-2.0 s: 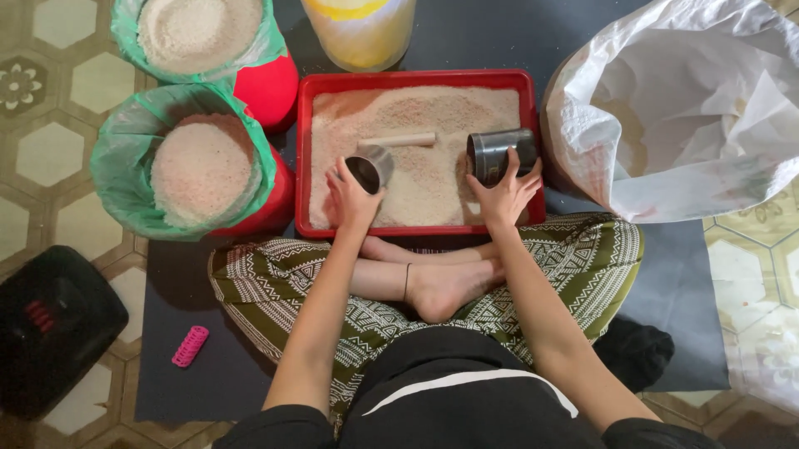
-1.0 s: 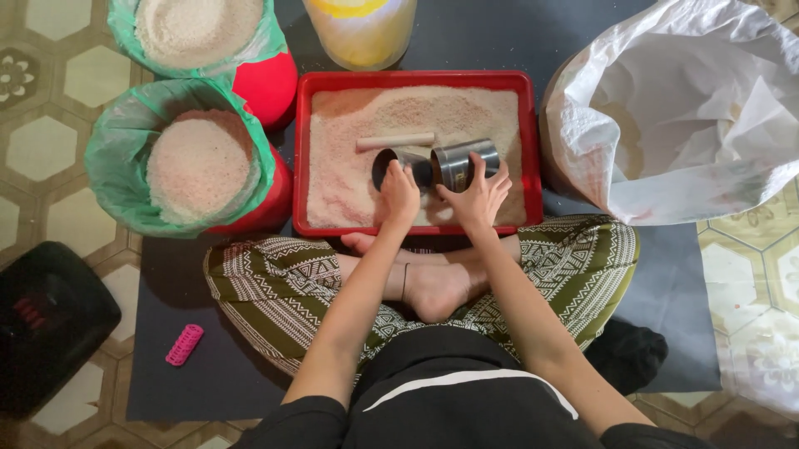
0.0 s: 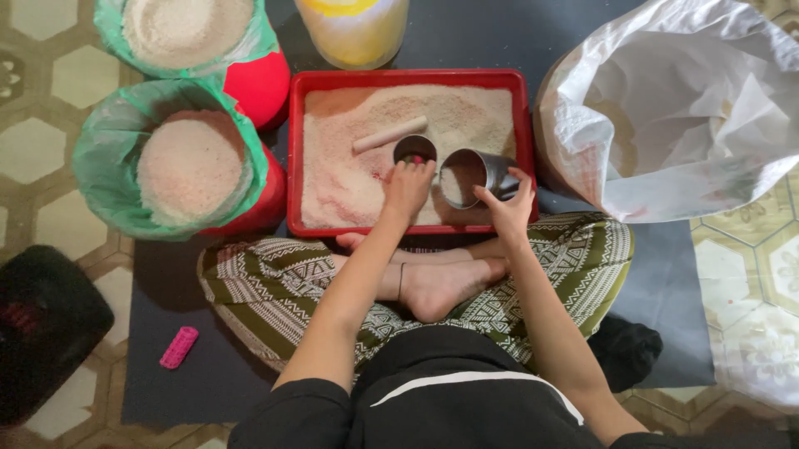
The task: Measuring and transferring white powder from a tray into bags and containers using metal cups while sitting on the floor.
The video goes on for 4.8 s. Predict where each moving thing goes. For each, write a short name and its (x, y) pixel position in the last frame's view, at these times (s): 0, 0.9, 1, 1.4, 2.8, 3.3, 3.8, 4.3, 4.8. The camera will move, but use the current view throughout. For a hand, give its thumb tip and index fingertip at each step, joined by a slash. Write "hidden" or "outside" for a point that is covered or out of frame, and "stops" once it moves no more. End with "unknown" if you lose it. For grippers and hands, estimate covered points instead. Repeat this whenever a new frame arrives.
small steel cup: (415, 155) (419, 158) (419, 158) (419, 158) (419, 158) (419, 158) (426, 153) (382, 163) (135, 265)
large steel cup: (477, 178) (462, 116) (459, 116) (462, 125) (498, 168) stops
white leveling stick: (390, 133) (390, 133) (390, 133) (390, 133) (432, 132) (422, 201) (415, 199) stops
left hand: (429, 172)/(428, 170) (387, 196)/(374, 185) (386, 195)/(373, 187) (388, 196)/(376, 186) (424, 140)/(427, 128) (425, 195)/(423, 169) (445, 176)/(415, 128) (406, 187)/(363, 145) (214, 266)/(126, 247)
right hand: (469, 190)/(509, 168) (447, 161)/(467, 112) (448, 163)/(463, 113) (454, 174)/(461, 125) (476, 196)/(503, 166) (467, 223)/(483, 198) (452, 317)/(451, 264) (456, 300)/(451, 267) (457, 299)/(450, 267)

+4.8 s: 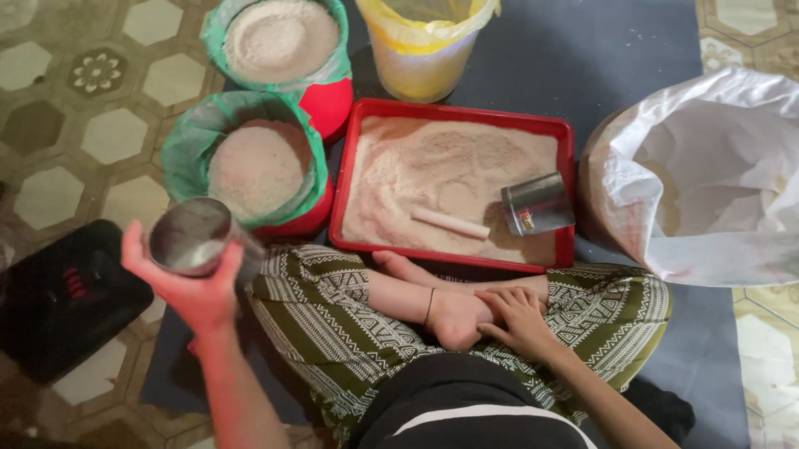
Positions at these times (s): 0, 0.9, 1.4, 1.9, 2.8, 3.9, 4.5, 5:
small steel cup: (202, 241) (231, 204) (209, 126) (204, 165) (422, 139) (435, 193) (415, 165) (442, 151)
large steel cup: (538, 205) (538, 205) (538, 205) (538, 205) (538, 205) (493, 195) (497, 199) (517, 168)
left hand: (264, 254)/(195, 225) (246, 230)/(228, 160) (223, 148)/(201, 88) (212, 191)/(194, 137) (438, 161)/(418, 110) (451, 192)/(442, 192) (408, 158)/(396, 158) (453, 172)/(452, 169)
right hand: (480, 326)/(477, 294) (478, 333)/(474, 294) (474, 334)/(475, 295) (477, 328)/(474, 294) (500, 269)/(514, 243) (468, 216)/(508, 182) (495, 204)/(530, 193) (511, 176)/(557, 154)

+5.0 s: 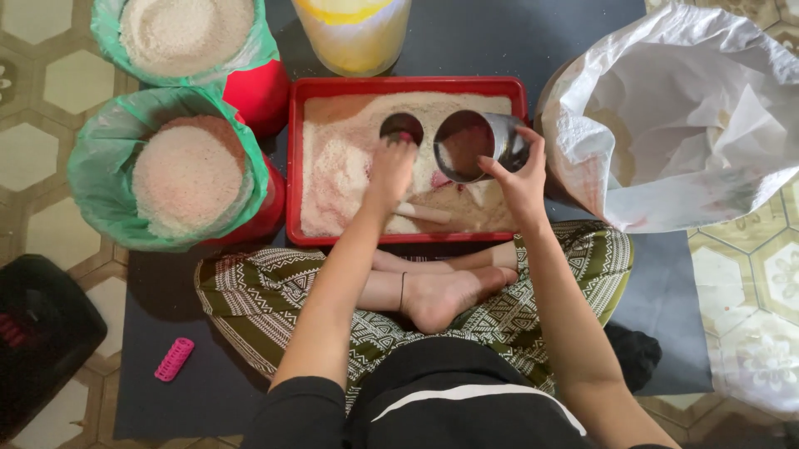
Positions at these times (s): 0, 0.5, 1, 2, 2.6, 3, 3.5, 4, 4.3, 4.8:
small steel cup: (401, 132) (416, 165) (416, 168) (416, 168) (416, 168) (416, 168) (416, 168) (414, 162) (359, 171) (107, 246)
large steel cup: (479, 146) (470, 122) (445, 120) (484, 170) stops
white leveling stick: (418, 212) (418, 212) (418, 212) (426, 210) (426, 132) (427, 161) (427, 191) (413, 202) stops
left hand: (415, 153)/(414, 151) (432, 190)/(428, 180) (424, 220)/(418, 199) (424, 220)/(423, 203) (419, 143)/(418, 125) (418, 153)/(418, 139) (425, 195)/(423, 181) (432, 185)/(401, 138) (391, 192)/(326, 148) (149, 235)/(37, 235)
right hand: (474, 156)/(518, 126) (446, 162)/(483, 111) (440, 164)/(447, 115) (464, 188)/(497, 152) (477, 227)/(486, 224) (476, 231)/(481, 229) stops

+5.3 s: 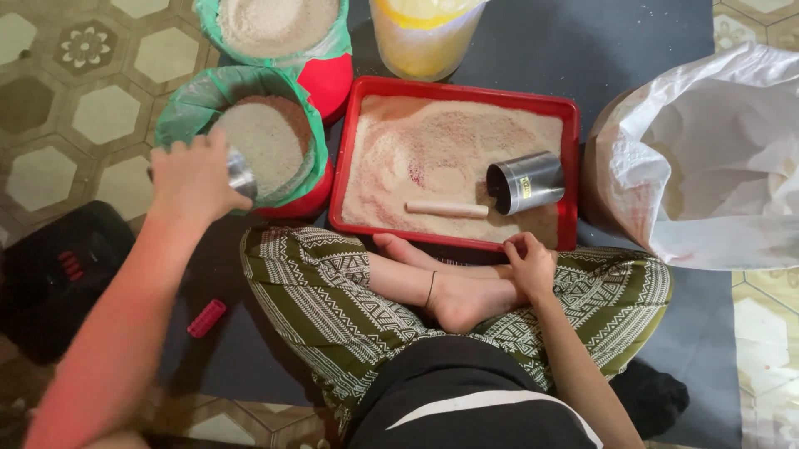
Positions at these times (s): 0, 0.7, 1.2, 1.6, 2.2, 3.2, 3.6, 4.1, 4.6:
small steel cup: (231, 176) (237, 121) (427, 188) (420, 190) (425, 170) stops
white bucket with yellow liner: (424, 34) (424, 34) (424, 34) outside outside (94, 119) (112, 99) (114, 95) (120, 93)
red bucket with green liner: (283, 40) (283, 40) (283, 40) (283, 40) (283, 40) (292, 39) (285, 56) (293, 58) (294, 33)
left hand: (242, 206)/(216, 129) (259, 141)/(228, 65) (442, 205)/(423, 147) (441, 198)/(412, 162) (398, 194)/(397, 176) (159, 143)/(130, 127) (177, 135)/(158, 123) stops
right hand: (508, 246)/(511, 247) (504, 248)/(505, 248) (479, 204)/(481, 194) (451, 69)/(458, 8) (507, 8)/outside (322, 46)/(355, 36) (340, 34)/(346, 27) (330, 6)/outside outside

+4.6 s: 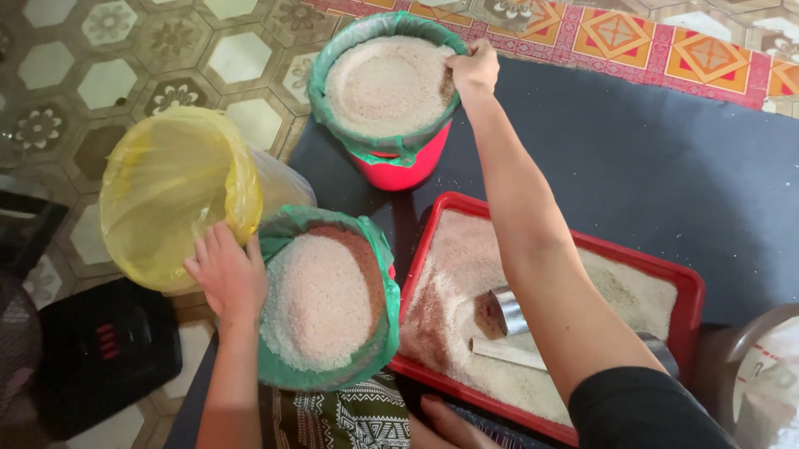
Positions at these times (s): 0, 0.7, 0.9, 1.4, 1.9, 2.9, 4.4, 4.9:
white bucket with yellow liner: (194, 200) (198, 198) (197, 200) (201, 203) (186, 212) (164, 213) (225, 245) (279, 285)
red bucket with green liner: (390, 100) (541, 89) (614, 107) (761, 174) outside stops
red bucket with green liner: (325, 298) (325, 298) (325, 298) (325, 298) (325, 298) (310, 322) (528, 86) (744, 138)
left hand: (252, 240)/(231, 227) (253, 240)/(232, 227) (254, 238)/(233, 230) (259, 243)/(237, 232) (253, 243)/(230, 236) (250, 236)/(222, 233) (287, 316)/(277, 293) (312, 378)/(319, 351)
right hand: (454, 62)/(468, 60) (610, 90)/(622, 100) (692, 108)/(700, 114) unknown

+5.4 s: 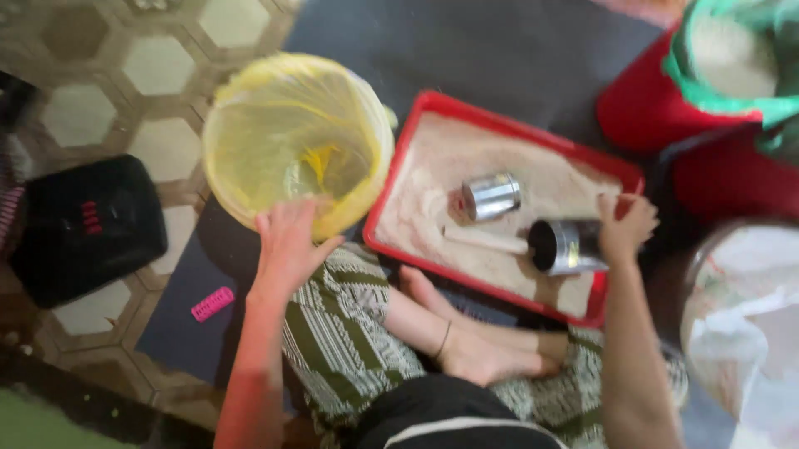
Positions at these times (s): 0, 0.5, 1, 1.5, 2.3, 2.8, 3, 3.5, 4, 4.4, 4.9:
small steel cup: (491, 197) (508, 189) (469, 182) (449, 185) (496, 187) (514, 211) (512, 210) (515, 217) stops
large steel cup: (568, 247) (569, 246) (574, 232) (615, 210) (566, 243) (600, 203) (585, 184) (595, 198) (587, 243) stops
white leveling stick: (486, 239) (486, 239) (486, 239) (486, 239) (486, 239) (486, 239) (486, 239) (501, 251) (512, 194) (507, 208) (486, 240)
white bucket with yellow liner: (300, 147) (314, 158) stops
left hand: (340, 240)/(329, 197) (516, 208)/(500, 175) (505, 191)/(504, 189) (462, 184)/(441, 168) (502, 204)/(499, 199) (510, 227)/(506, 222) (508, 232)/(505, 220) (488, 255)/(493, 241) (502, 200)/(508, 185) (495, 210)/(504, 198) (489, 230)/(486, 192)
right hand: (602, 193)/(623, 196) (542, 251)/(601, 235) (538, 252)/(602, 219) (568, 221)/(634, 196) (550, 247)/(603, 241) (549, 233)/(617, 192) (540, 222)/(597, 175) (554, 220)/(617, 189) (602, 270)/(602, 267) (511, 282)/(524, 278) (522, 265)/(531, 269)

